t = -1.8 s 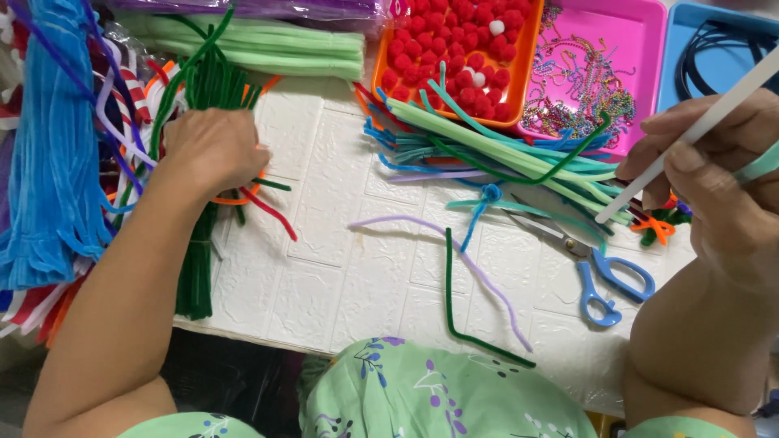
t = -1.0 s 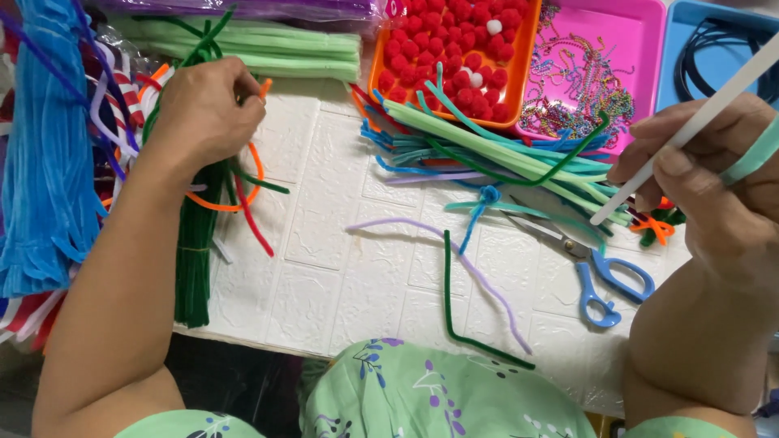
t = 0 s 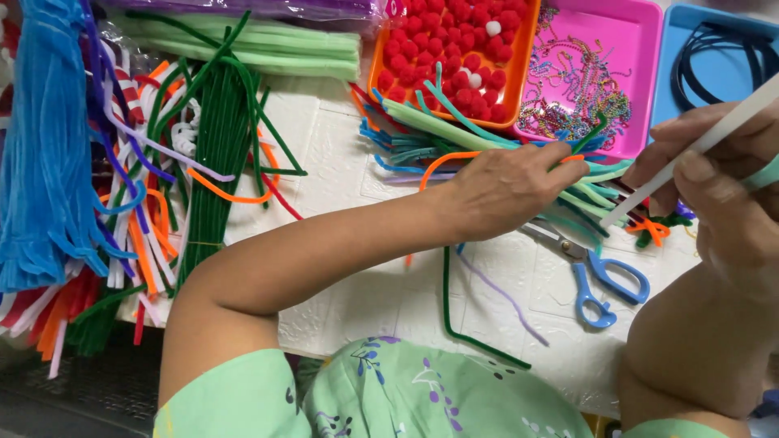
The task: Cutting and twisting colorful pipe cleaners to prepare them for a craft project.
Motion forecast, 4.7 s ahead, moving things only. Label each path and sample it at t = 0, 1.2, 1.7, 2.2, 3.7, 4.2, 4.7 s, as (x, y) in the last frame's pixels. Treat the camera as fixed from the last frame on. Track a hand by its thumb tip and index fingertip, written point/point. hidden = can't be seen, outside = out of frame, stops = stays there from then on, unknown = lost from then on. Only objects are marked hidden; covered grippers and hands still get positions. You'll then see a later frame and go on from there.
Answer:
white glue stick: (696, 148) (666, 144) (678, 141) (728, 192) (480, 226) stops
mint pipe cleaner: (764, 178) (748, 172) (752, 171) hidden hidden (722, 120) (653, 114)
dark green pipe cleaner: (278, 136) (194, 64) (385, 83) (590, 103) (505, 212) stops
few dark green pipe cleaners: (195, 79) (195, 79) (195, 79) (195, 79) (177, 62) (123, 73) (382, 84)
lavender pipe cleaner: (144, 140) (144, 140) (144, 140) (144, 140) (144, 140) (157, 137) (331, 125)
purple pipe cleaner: (122, 109) (122, 109) (122, 109) (122, 109) hidden hidden (385, 87)
coiled white pipe cleaner: (185, 128) (185, 128) (185, 128) (185, 128) (185, 128) (251, 120) (372, 105)
left hand: (541, 173)/(568, 169) (218, 71)/(213, 70) unknown
right hand: (690, 156)/(666, 129) (688, 142)/(662, 123) (691, 141)/(664, 121) (767, 167)/(732, 132) unknown

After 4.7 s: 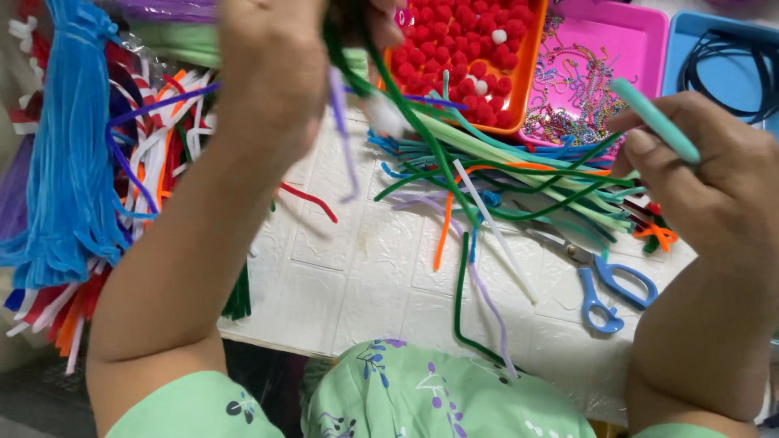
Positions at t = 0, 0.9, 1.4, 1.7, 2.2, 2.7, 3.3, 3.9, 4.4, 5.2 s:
white glue stick: (494, 231) (494, 231) (494, 231) (494, 231) (476, 252) (484, 239) (479, 234) stops
mint pipe cleaner: (660, 124) (506, 130) (604, 86) (520, 163) (488, 186) (563, 125) (506, 125) (622, 86) (556, 121) (545, 130)
few dark green pipe cleaners: (396, 97) (492, 142) (573, 121) (508, 170) (486, 201) (495, 194) stops
lavender pipe cleaner: (343, 134) (359, 121) stops
purple pipe cleaner: (396, 97) (359, 100) (359, 100) (359, 100) (359, 100) (360, 103) (428, 85) (484, 99) (335, 113) (181, 128)
coiled white pipe cleaner: (385, 116) (462, 215) (491, 252) stops
left hand: outside (496, 85)/(521, 96) (496, 175)/(507, 155) (456, 182)/(458, 198) (420, 213)/(421, 225) (411, 214)/(422, 217) (393, 87)/(388, 41) (422, 109)/(440, 106) unknown
right hand: (635, 130)/(616, 122) (488, 171)/(482, 164) (577, 128)/(589, 149) (533, 180)/(543, 177) (496, 208)/(509, 191) (461, 121)/(473, 105) (553, 122)/(526, 108) (628, 68)/(615, 80) (549, 128)/(552, 98) (562, 145)/(587, 161)

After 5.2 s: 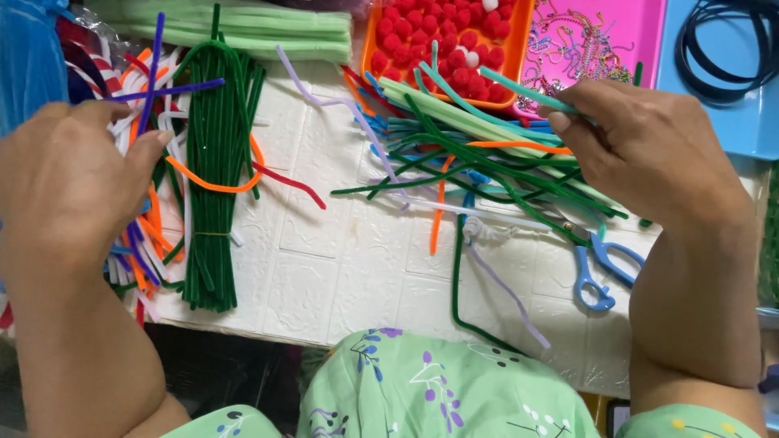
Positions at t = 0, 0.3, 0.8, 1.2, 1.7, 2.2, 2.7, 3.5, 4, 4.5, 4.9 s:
mint pipe cleaner: (542, 99) (556, 95) (560, 90) (651, 74) (574, 108) (531, 143) (580, 106) (582, 55) (614, 55) (644, 54) (516, 141)
lavender pipe cleaner: (346, 103) (346, 103) (380, 119) (477, 77) (523, 98) (497, 147) stops
purple pipe cleaner: (148, 109) (145, 126) (145, 126) (145, 126) (145, 126) (145, 126) (132, 27) (507, 110) (536, 84) (528, 71) (477, 72)
purple pipe cleaner: (116, 100) (116, 100) (116, 100) (116, 100) (116, 100) (116, 100) (143, 19) (538, 120) (572, 62) (582, 64) (492, 83)
left hand: (174, 133)/(125, 111) (296, 119)/(343, 85) (332, 97)/(329, 102) (422, 66)/(440, 53) (511, 95)/(491, 104) (331, 113)/(316, 105) (145, 47)/(104, 57) outside/(555, 24) outside/(533, 15) (470, 11)/(514, 43) (445, 27)/(477, 69)
right hand: (560, 114)/(586, 130) (561, 110)/(568, 107) (567, 108)/(576, 107) (639, 93)/(626, 78) (586, 122)/(571, 110) (540, 152)/(530, 137) (580, 117)/(563, 92) (528, 119)/(511, 99) (533, 107)/(515, 103) (557, 86)/(556, 91) (558, 153)/(532, 143)

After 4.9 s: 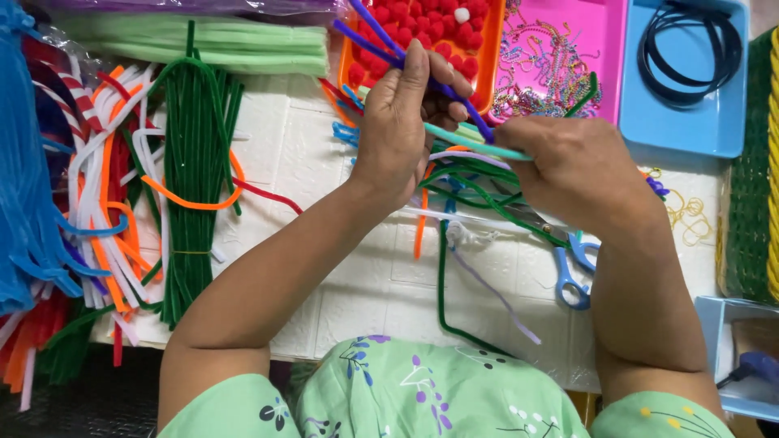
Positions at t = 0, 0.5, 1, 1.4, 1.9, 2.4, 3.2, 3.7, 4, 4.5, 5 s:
white glue stick: (463, 218) (463, 218) (463, 218) (463, 218) (463, 218) (463, 218) (468, 222) (481, 192) (482, 180) (456, 106) (540, 51)
mint pipe cleaner: (489, 150) (493, 147) (510, 141) (502, 136) (516, 142) (485, 138) (503, 154) stops
purple pipe cleaner: (444, 88) (430, 93) (439, 136) (445, 148) (451, 155) (450, 155) (559, 100) (625, 112) (530, 233) (495, 250) (512, 160)
purple pipe cleaner: (456, 100) (448, 101) (452, 139) (457, 152) (464, 159) (460, 165) (484, 177) stops
coiled white pipe cleaner: (469, 234) (469, 234) (469, 234) (469, 234) (469, 234) (469, 234) (469, 234) (469, 234) (469, 234) (489, 229) (506, 150)
left hand: (413, 44)/(447, 82) (404, 52)/(440, 74) (408, 121)/(415, 114) (390, 136)/(390, 126) (381, 135)/(379, 130) (384, 139)/(387, 127) (424, 201)/(423, 210) (430, 179)/(431, 177) (412, 164)/(417, 168) (414, 103)/(408, 100) (438, 137)/(497, 114)
right hand: (530, 159)/(505, 151) (541, 156)/(514, 144) (535, 163)/(529, 146) (523, 161)/(541, 164) (529, 160)/(536, 138) (483, 154)/(475, 116) (536, 108)/(523, 112) (601, 118)/(586, 98) (522, 228)/(497, 218) (496, 234)/(498, 222) (492, 161)/(489, 150)

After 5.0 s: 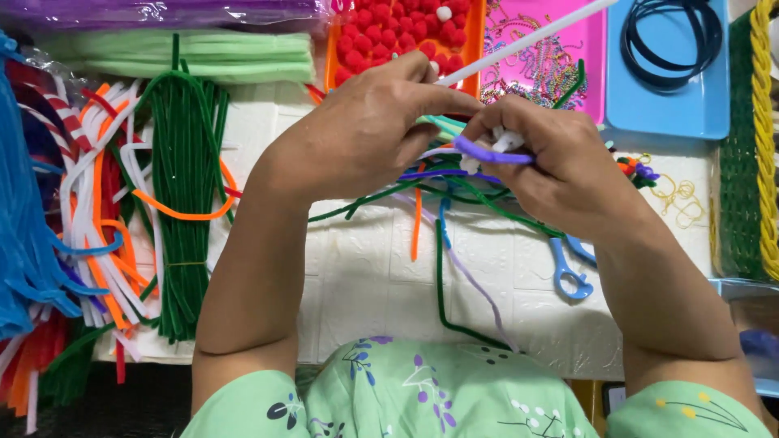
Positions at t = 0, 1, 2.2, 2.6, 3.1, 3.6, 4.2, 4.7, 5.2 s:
white glue stick: (517, 46) (490, 87) (507, 164) (527, 166) (563, 105) (519, 39) (479, 119) (548, 70) (500, 47)
purple pipe cleaner: (497, 156) (659, 220) (479, 145) (490, 134) (478, 108) (456, 79) (461, 124) (467, 85) (446, 73)
coiled white pipe cleaner: (493, 146) hidden (665, 248) stops
left hand: (426, 136)/(482, 110) (441, 153)/(448, 131) (473, 171)/(467, 163) (476, 172)/(465, 157) (483, 133)/(458, 126) (463, 91)/(450, 60) (454, 134)/(452, 120) (469, 101)/(449, 86) (437, 75)/(439, 66)
right hand: (480, 157)/(477, 147) (676, 223)/(699, 227) (502, 103)/(515, 122) (491, 110)/(512, 111) (485, 82)/(470, 88) (468, 119)/(467, 122) (496, 111)/(510, 113) (470, 76)/(485, 98) (481, 114)/(503, 123)

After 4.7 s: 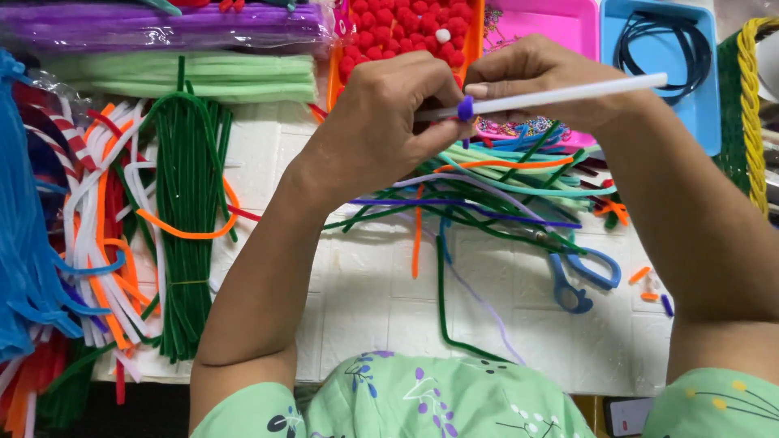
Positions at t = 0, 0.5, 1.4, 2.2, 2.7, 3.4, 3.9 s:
white glue stick: (544, 99) (498, 74) (529, 96) (541, 170) (515, 93) (549, 132) (544, 60)
purple pipe cleaner: (466, 109) (446, 97) (464, 109) (477, 157) (458, 105) (484, 130) (471, 82)
left hand: (469, 126)/(449, 112) (437, 99)/(439, 92) (458, 122)/(462, 97) (461, 169)/(474, 158) (449, 119)/(473, 88) (476, 141)/(496, 120) (467, 93)/(488, 58)
right hand: (469, 101)/(483, 120) (480, 136)/(501, 144) (474, 119)/(468, 147) (491, 117)/(491, 131) (475, 143)/(482, 162) (513, 116)/(507, 142) (490, 100)/(467, 130)

